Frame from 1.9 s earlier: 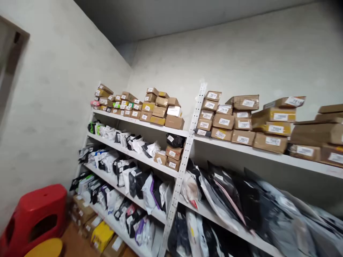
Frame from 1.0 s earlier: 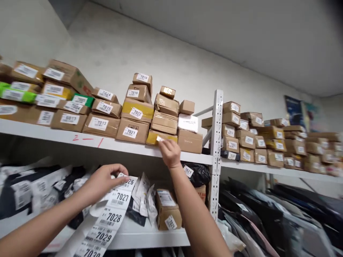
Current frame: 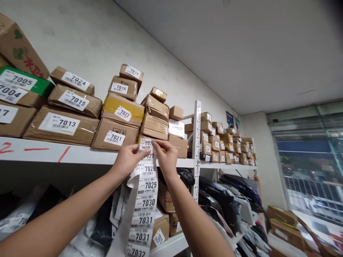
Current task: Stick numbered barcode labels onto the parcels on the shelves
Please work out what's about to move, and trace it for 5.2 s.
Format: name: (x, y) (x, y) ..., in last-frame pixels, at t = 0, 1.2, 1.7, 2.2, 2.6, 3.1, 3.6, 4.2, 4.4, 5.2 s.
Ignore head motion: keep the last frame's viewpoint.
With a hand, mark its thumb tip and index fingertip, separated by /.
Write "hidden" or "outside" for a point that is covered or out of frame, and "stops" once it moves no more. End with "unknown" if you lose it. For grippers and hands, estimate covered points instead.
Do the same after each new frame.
long strip of barcode labels: (145, 201) (148, 192) (140, 180) (137, 186) (155, 181) (133, 170) (133, 173) (157, 195) (179, 213) (169, 202)
barcode label 7026: (147, 145) (158, 126) stops
barcode label 7027: (148, 156) (149, 142) (157, 108) stops
barcode label 7028: (148, 170) (152, 155) (148, 137) (151, 131) (152, 120) (160, 92) (159, 93) stops
barcode label 7029: (148, 186) (151, 170) (145, 150) (147, 144) (155, 132) (140, 131) (139, 136) (163, 149) (178, 164) (180, 149)
barcode label 7030: (146, 203) (149, 185) (143, 164) (143, 158) (156, 142) (138, 143) (136, 150) (159, 164) (177, 179) (176, 169)
barcode label 7031: (144, 221) (147, 200) (141, 178) (139, 175) (159, 155) (138, 157) (136, 165) (158, 180) (176, 194) (171, 181)
barcode label 7031: (140, 238) (145, 216) (138, 192) (135, 192) (157, 170) (134, 170) (133, 179) (157, 195) (178, 210) (170, 194)
barcode label 7032: (137, 252) (142, 233) (134, 205) (130, 210) (153, 186) (129, 182) (128, 195) (155, 210) (181, 227) (168, 209)
barcode label 7033: hidden hidden (131, 217) (141, 210) (150, 204) (125, 193) (138, 207) (155, 225) (184, 249) (168, 222)
barcode label 7034: hidden hidden hidden hidden (147, 222) (121, 201) (135, 216) (153, 236) (157, 235) (167, 235)
left hand: (154, 148)/(149, 148) (154, 143)/(148, 148) (147, 138)/(138, 146) (150, 133)/(151, 135) (154, 124)/(147, 130) (139, 135)/(130, 142) (136, 141)/(127, 149) (157, 155)/(153, 157) (176, 172)/(170, 169) (175, 166)/(171, 168)
right hand: (153, 142)/(152, 142) (151, 139)/(153, 139) (160, 108)/(163, 101) (147, 133)/(148, 129) (156, 112)/(157, 113) (162, 93)/(164, 87) (152, 90)/(156, 92) (159, 156)/(158, 154) (176, 166)/(175, 162) (180, 148)/(182, 143)

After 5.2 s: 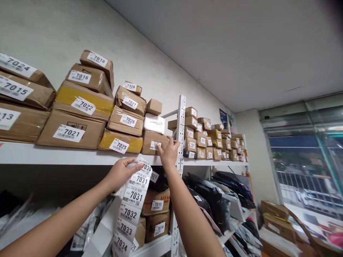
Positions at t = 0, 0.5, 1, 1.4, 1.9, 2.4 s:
long strip of barcode labels: (132, 206) (138, 199) (152, 186) (144, 185) (144, 180) (155, 173)
barcode label 7030: (144, 168) (149, 161) (154, 127) (156, 127) (152, 126) (152, 126)
barcode label 7031: (139, 181) (147, 175) (156, 145) (149, 146) (150, 135) (159, 104)
barcode label 7031: (135, 196) (143, 189) (156, 156) (148, 158) (150, 147) (151, 136)
barcode label 7032: (130, 213) (136, 205) (154, 168) (146, 171) (149, 159) (155, 145)
barcode label 7033: (125, 229) (133, 222) (152, 181) (144, 184) (146, 173) (156, 159)
barcode label 7034: (121, 246) (129, 237) (150, 195) (142, 197) (142, 187) (156, 171)
barcode label 7035: hidden hidden (149, 206) (139, 211) (139, 202) (155, 184)
left hand: (144, 164)/(143, 166) (152, 156)/(149, 164) (155, 147)/(152, 149) (145, 149)/(144, 155) (150, 136)/(150, 138) (151, 140)/(143, 149)
right hand: (156, 145)/(160, 139) (151, 160)/(154, 159) (156, 123)/(157, 124) (155, 128)/(156, 127) (151, 133)/(154, 132) (161, 101)/(162, 102)

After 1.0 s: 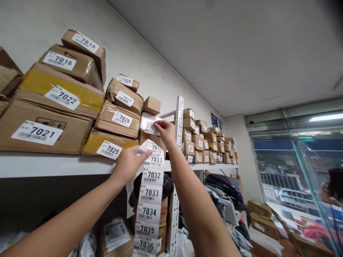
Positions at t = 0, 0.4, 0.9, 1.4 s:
long strip of barcode labels: (150, 200) (140, 200) (141, 193) (154, 183)
barcode label 7031: (154, 148) (147, 150) (148, 137) (157, 103)
barcode label 7031: (154, 161) (145, 165) (148, 151) (150, 138)
barcode label 7032: (153, 176) (143, 181) (146, 165) (154, 149)
barcode label 7033: (151, 193) (140, 199) (142, 183) (155, 165)
barcode label 7034: (148, 212) (138, 218) (137, 202) (155, 182)
barcode label 7035: (147, 229) (135, 238) (134, 224) (155, 199)
left hand: (154, 151)/(150, 153) (142, 154)/(140, 160) (148, 137)/(148, 141) (150, 142)/(139, 154)
right hand: (154, 124)/(154, 124) (153, 129)/(154, 128) (150, 135)/(153, 134) (160, 99)/(160, 100)

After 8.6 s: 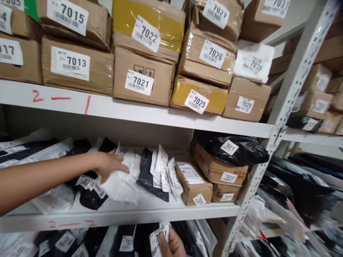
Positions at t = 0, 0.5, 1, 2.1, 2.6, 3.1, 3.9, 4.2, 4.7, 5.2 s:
long strip of barcode labels: hidden hidden (115, 218) hidden hidden (120, 200) (102, 210) (100, 215) (111, 205) (114, 208)
barcode label 7031: hidden hidden (123, 201) hidden hidden (123, 193) (113, 185) stops
barcode label 7032: hidden hidden (116, 217) hidden hidden (118, 208) (105, 199) (109, 199) (126, 174) (127, 172)
barcode label 7033: hidden hidden hidden hidden hidden hidden (90, 209) (94, 210) (109, 184) (113, 179)
barcode label 7034: hidden hidden hidden hidden hidden hidden hidden (93, 232) (112, 203) (116, 195)
barcode label 7035: hidden hidden hidden hidden hidden hidden hidden hidden (105, 219) (110, 210)
large white plastic mailer: (119, 186) (129, 178) (120, 179) (122, 175) (122, 175) (122, 175) (117, 166) (118, 169) (108, 181) (111, 183)
small white plastic mailer: (134, 166) (134, 166) (134, 166) (141, 166) (142, 165) (136, 166) (128, 164) stops
left hand: (99, 179)/(127, 170) (132, 165)/(129, 168) (105, 172)/(112, 176) (147, 158)/(146, 163) (146, 159)/(146, 162) (137, 162)/(132, 161) (120, 182)/(117, 184) (119, 186)/(122, 181) (123, 165)/(124, 176) (130, 168)/(130, 169)

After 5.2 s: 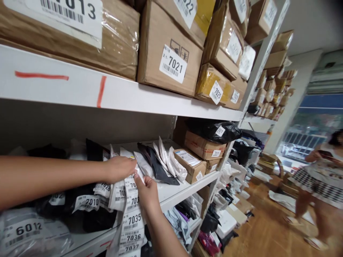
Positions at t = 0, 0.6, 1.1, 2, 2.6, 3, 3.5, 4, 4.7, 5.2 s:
long strip of barcode labels: (132, 216) (147, 213) (151, 213) (151, 206) (159, 208) (164, 210) (161, 200) (164, 197) (159, 204) (162, 207)
barcode label 7033: (132, 186) (147, 186) (148, 186) (151, 172) (148, 172) (147, 180) (147, 187) stops
barcode label 7034: (133, 201) (147, 202) (149, 202) (152, 183) (153, 180) (154, 189) (160, 169) (167, 169) (153, 174) (150, 172)
barcode label 7035: (133, 220) (147, 220) (150, 215) (152, 199) (156, 203) (160, 205) (159, 184) (164, 183) (155, 185) (153, 179)
small white plastic mailer: (144, 164) (147, 171) (152, 171) (147, 173) (144, 177) (144, 179) (144, 177) (147, 184) stops
dark gray plastic mailer: (159, 168) (159, 168) (159, 168) (159, 168) (159, 168) (159, 168) (154, 158) (155, 162) (164, 165) (164, 165)
left hand: (135, 168)/(132, 169) (143, 168)/(153, 172) (151, 166)/(157, 168) (153, 170)/(148, 171) (150, 168)/(148, 168) (151, 174)/(149, 169) (148, 162)/(149, 162) (144, 177)/(151, 181) (155, 171)/(151, 170) (151, 171)/(148, 173)
right hand: (134, 173)/(138, 185) (149, 188)/(147, 189) (152, 182)/(148, 183) (152, 167)/(156, 180) (152, 178)/(153, 186) (158, 190)/(166, 205) (165, 180)/(159, 180) (169, 176)/(164, 175) (157, 170)/(157, 181) (161, 172)/(163, 185)

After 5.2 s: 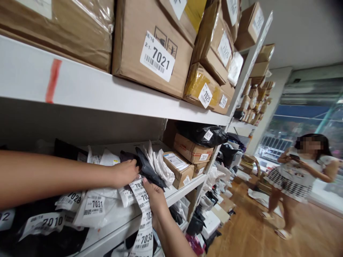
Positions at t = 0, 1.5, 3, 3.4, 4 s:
long strip of barcode labels: (145, 220) (163, 213) (171, 200) (155, 187) (149, 191)
barcode label 7035: (138, 186) (164, 180) (145, 178) hidden hidden
dark gray plastic mailer: (150, 171) (145, 177) (145, 179) (138, 179) (133, 183)
left hand: (136, 177)/(132, 179) (142, 178)/(138, 184) (146, 159)/(147, 159) (147, 171)/(145, 177) (149, 168)/(142, 171)
right hand: (145, 179)/(148, 193) (165, 184)/(162, 180) (175, 200)/(170, 193) (158, 174)/(153, 172) (159, 171)/(156, 186)

